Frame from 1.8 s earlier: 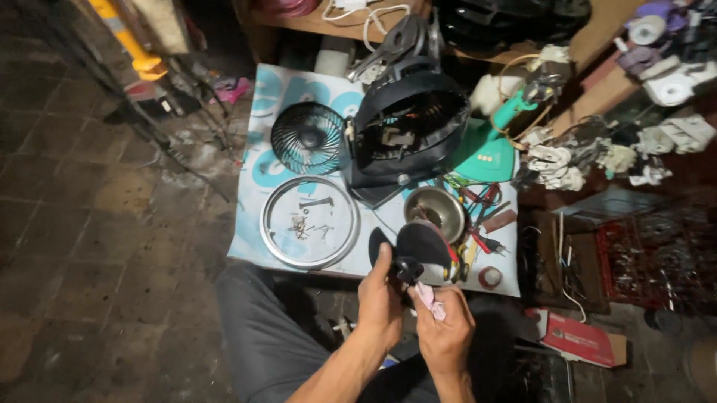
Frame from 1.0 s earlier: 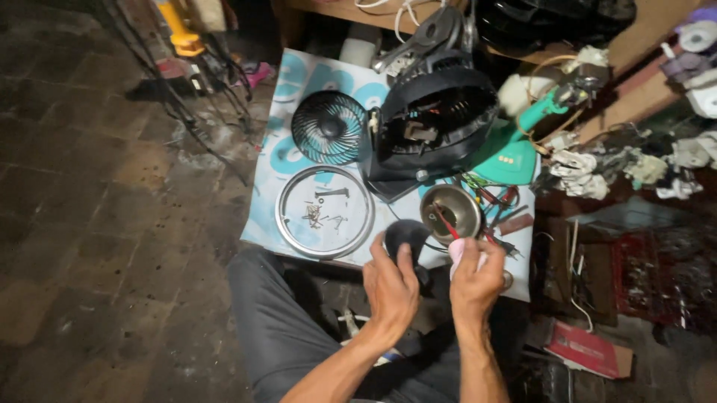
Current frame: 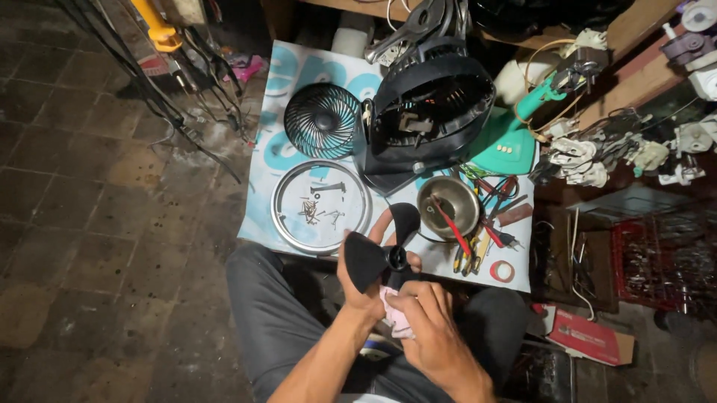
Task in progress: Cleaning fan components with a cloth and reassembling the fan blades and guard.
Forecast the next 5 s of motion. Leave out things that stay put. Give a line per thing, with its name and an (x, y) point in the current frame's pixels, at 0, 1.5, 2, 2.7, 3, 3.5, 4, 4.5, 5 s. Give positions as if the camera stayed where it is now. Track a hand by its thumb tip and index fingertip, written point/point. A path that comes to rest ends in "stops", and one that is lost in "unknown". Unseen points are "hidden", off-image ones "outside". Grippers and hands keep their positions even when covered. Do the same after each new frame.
black three-blade fan propeller: (394, 257) (389, 250) (379, 264) (397, 299) (380, 273) (382, 254) (392, 249) (373, 255) (380, 267)
pink cloth: (397, 311) (373, 300) (395, 273) (423, 266) (459, 257) (411, 269) (388, 283) (390, 298) (417, 289)
left hand: (349, 233)/(393, 212) (339, 245)/(389, 231) (335, 238)/(393, 231) (359, 233)/(410, 257) (364, 238)/(403, 254) (370, 245)/(404, 248) (367, 253)/(394, 244) (358, 254)/(377, 235) (378, 264)/(393, 242)
right hand: (401, 331)/(388, 299) (374, 297)/(371, 263) (389, 285)/(387, 259) (407, 234)/(415, 256) (502, 206)/(466, 224) (412, 250)/(426, 242) (382, 290)/(380, 273) (388, 313)/(385, 299) (415, 280)/(418, 275)

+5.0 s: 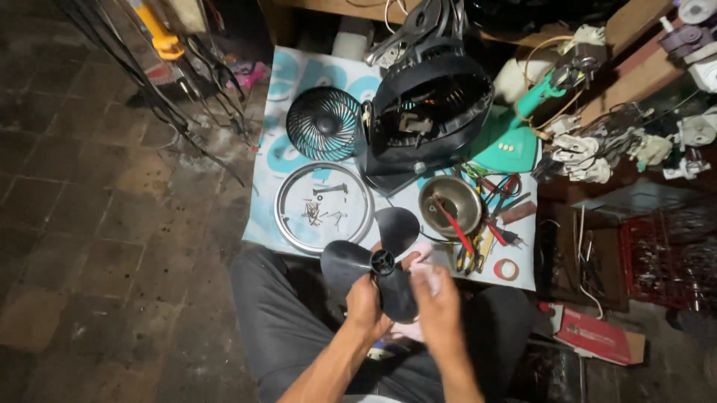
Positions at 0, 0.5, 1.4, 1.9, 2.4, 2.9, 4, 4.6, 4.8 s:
black three-blade fan propeller: (382, 263) (404, 288) (390, 249) (375, 256) (368, 252) (370, 229) (318, 197) (335, 214) (324, 209)
pink cloth: (419, 285) (428, 271) (417, 278) (435, 274) (399, 246) (406, 308) (423, 308) (363, 280) (347, 268)
left hand: (379, 261)/(395, 238) (399, 279)/(411, 273) (388, 253)/(353, 233) (357, 248)/(368, 237) (333, 255)/(364, 238) (322, 228)/(361, 211) (295, 197)/(305, 203) (305, 203)/(309, 215) (306, 193)/(289, 219)
right hand: (417, 277)/(420, 271) (435, 228)/(442, 257) (432, 252)/(439, 262) (470, 238)/(468, 239) (397, 263)/(399, 235) (424, 292)/(419, 277) (435, 282)/(438, 278) (361, 243)/(360, 240) (347, 232)/(345, 235)

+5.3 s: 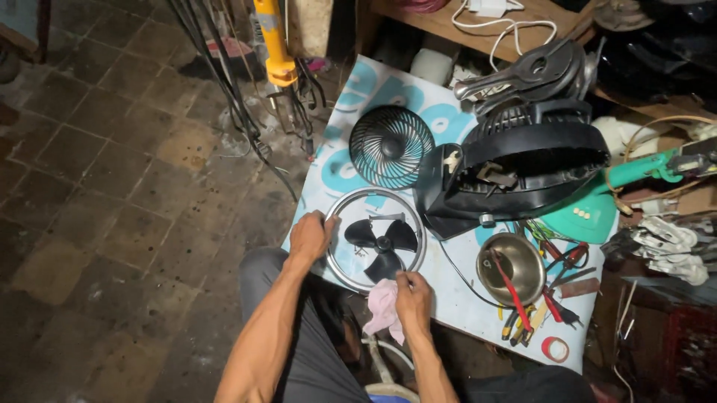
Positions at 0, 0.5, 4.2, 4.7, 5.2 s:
pink cloth: (383, 310) (388, 321) hidden hidden (543, 353)
black spiral fan grille: (391, 147) (391, 147) (341, 82) (304, 113) (351, 155)
left hand: (334, 219)/(320, 225) (324, 227)/(315, 233) (350, 25)/(321, 24) (276, 120)/(259, 131) (326, 182)/(322, 180)

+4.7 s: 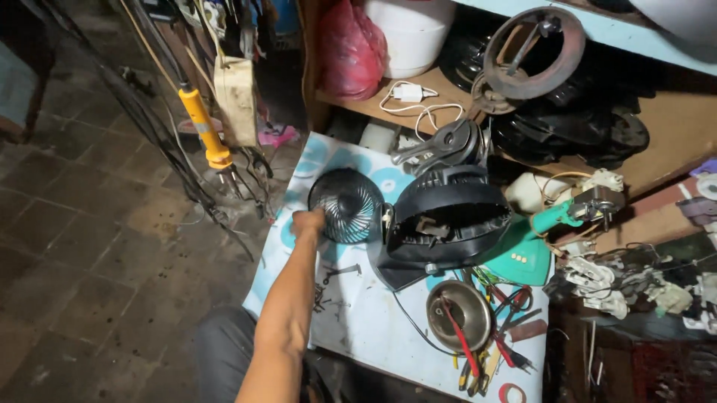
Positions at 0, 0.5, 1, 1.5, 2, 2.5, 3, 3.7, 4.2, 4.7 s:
black spiral fan grille: (345, 206) (380, 246) (419, 371) outside outside outside outside outside outside (417, 400)
red-handled brush: (460, 336) (460, 336) (460, 336) (460, 336) (460, 336) (460, 336) (460, 336) (534, 400) outside outside
left hand: (321, 209)/(306, 216) (351, 263)/(349, 261) outside/(368, 398) outside outside outside outside outside outside outside

